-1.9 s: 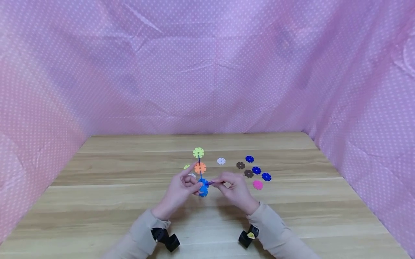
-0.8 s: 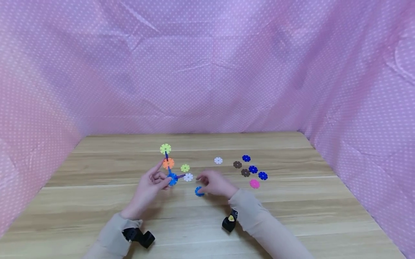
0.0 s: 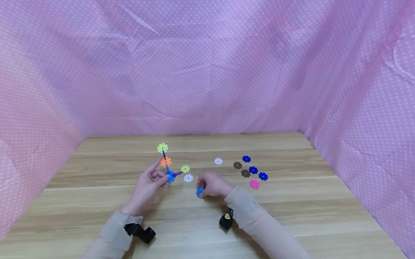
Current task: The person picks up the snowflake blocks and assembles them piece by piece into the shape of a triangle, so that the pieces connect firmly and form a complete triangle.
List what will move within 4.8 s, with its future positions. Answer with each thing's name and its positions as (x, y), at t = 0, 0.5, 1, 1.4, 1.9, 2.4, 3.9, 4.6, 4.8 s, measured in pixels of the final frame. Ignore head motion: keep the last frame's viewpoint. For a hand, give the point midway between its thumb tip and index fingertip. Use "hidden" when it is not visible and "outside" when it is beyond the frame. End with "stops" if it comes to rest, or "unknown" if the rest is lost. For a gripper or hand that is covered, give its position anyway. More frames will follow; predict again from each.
multicolored snowflake block assembly: (166, 162) (170, 161) (180, 160) (189, 161) (193, 163) (196, 164) (197, 168) stops
light blue snowflake block: (201, 192) (205, 190) (216, 173) (215, 173) (216, 172) (216, 176) (216, 182) stops
left hand: (161, 168) (166, 167) (176, 166) (186, 167) (190, 169) (194, 170) (194, 175) stops
right hand: (196, 195) (201, 195) (212, 177) (213, 173) (212, 173) (213, 175) (211, 183) (224, 180) (234, 178)

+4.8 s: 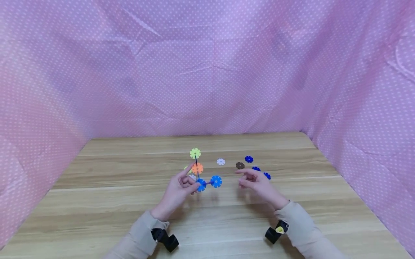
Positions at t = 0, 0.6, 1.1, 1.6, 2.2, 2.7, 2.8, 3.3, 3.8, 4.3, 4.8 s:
pink snowflake block: (257, 184) (257, 184) (257, 184) (258, 185) (255, 182) (240, 179) (238, 179) (231, 179) stops
right hand: (236, 178) (257, 176) (254, 184) (254, 186) (250, 188) (236, 181) (234, 181) (226, 183) stops

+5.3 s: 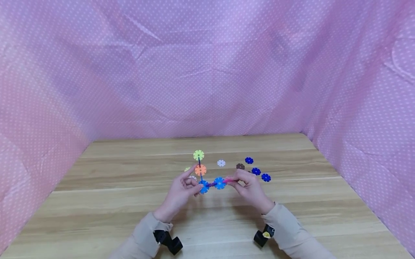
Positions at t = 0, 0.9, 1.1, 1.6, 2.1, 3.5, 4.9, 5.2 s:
multicolored snowflake block assembly: (200, 170) (198, 171) (197, 171) (194, 171) (194, 170) (190, 167) stops
light blue snowflake block: (220, 183) (217, 185) (215, 185) (212, 183) (213, 183) (209, 177) stops
pink snowflake block: (229, 181) (226, 183) (224, 183) (221, 181) (222, 181) (218, 176) stops
dark blue snowflake block: (266, 178) (266, 178) (266, 178) (266, 178) (266, 176) (242, 169) (227, 172) (226, 171)
left hand: (198, 176) (196, 177) (194, 178) (191, 176) (191, 177) (186, 173) stops
right hand: (226, 184) (238, 181) (246, 179) (265, 174) (265, 177) (240, 170) (223, 173) (223, 173)

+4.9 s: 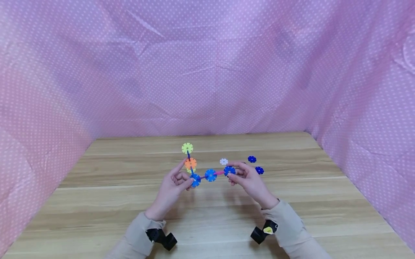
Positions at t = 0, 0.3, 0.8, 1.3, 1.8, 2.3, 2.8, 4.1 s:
dark blue snowflake block: (230, 172) (229, 171) (228, 172) (228, 175) (228, 174) (226, 172) (223, 173) (220, 173)
right hand: (226, 172) (226, 172) (226, 172) (225, 175) (224, 174) (242, 166) (252, 165) (248, 174)

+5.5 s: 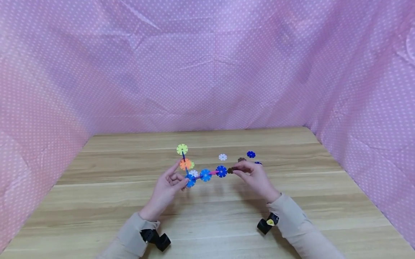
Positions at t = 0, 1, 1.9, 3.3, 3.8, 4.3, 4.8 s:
multicolored snowflake block assembly: (185, 165) (189, 168) (187, 169) (206, 193) stops
light blue snowflake block: (206, 175) (207, 179) (206, 181) (224, 204) stops
pink snowflake block: (214, 173) (216, 177) (214, 179) (232, 202) stops
dark blue snowflake block: (221, 171) (223, 176) (222, 179) (239, 201) stops
brown snowflake block: (232, 170) (233, 173) (232, 176) (247, 199) stops
left hand: (182, 170) (186, 174) (184, 176) (198, 178) stops
right hand: (232, 172) (231, 175) (228, 180) (247, 202) (259, 161) (256, 165) (256, 168)

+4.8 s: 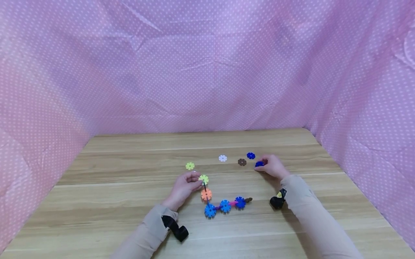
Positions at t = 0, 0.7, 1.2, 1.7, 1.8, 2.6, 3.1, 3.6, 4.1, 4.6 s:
light blue snowflake block: (225, 206) (224, 205) (225, 200) (226, 201) (227, 201) (224, 195) (218, 196) stops
pink snowflake block: (233, 204) (233, 204) (233, 199) (235, 200) (235, 199) (230, 196) (226, 196) stops
dark blue snowflake block: (240, 203) (239, 202) (238, 197) (241, 200) (240, 200) (236, 196) stops
brown snowflake block: (248, 200) (248, 200) hidden hidden hidden hidden (240, 193) stops
dark blue snowflake block: (260, 165) (231, 168) (216, 172) (217, 175) (217, 175) (216, 179) (210, 180) (210, 182) stops
right hand: (255, 168) (228, 169) (214, 171) (214, 174) (214, 174) (212, 177) (229, 163) (243, 157) (239, 161) (237, 166)

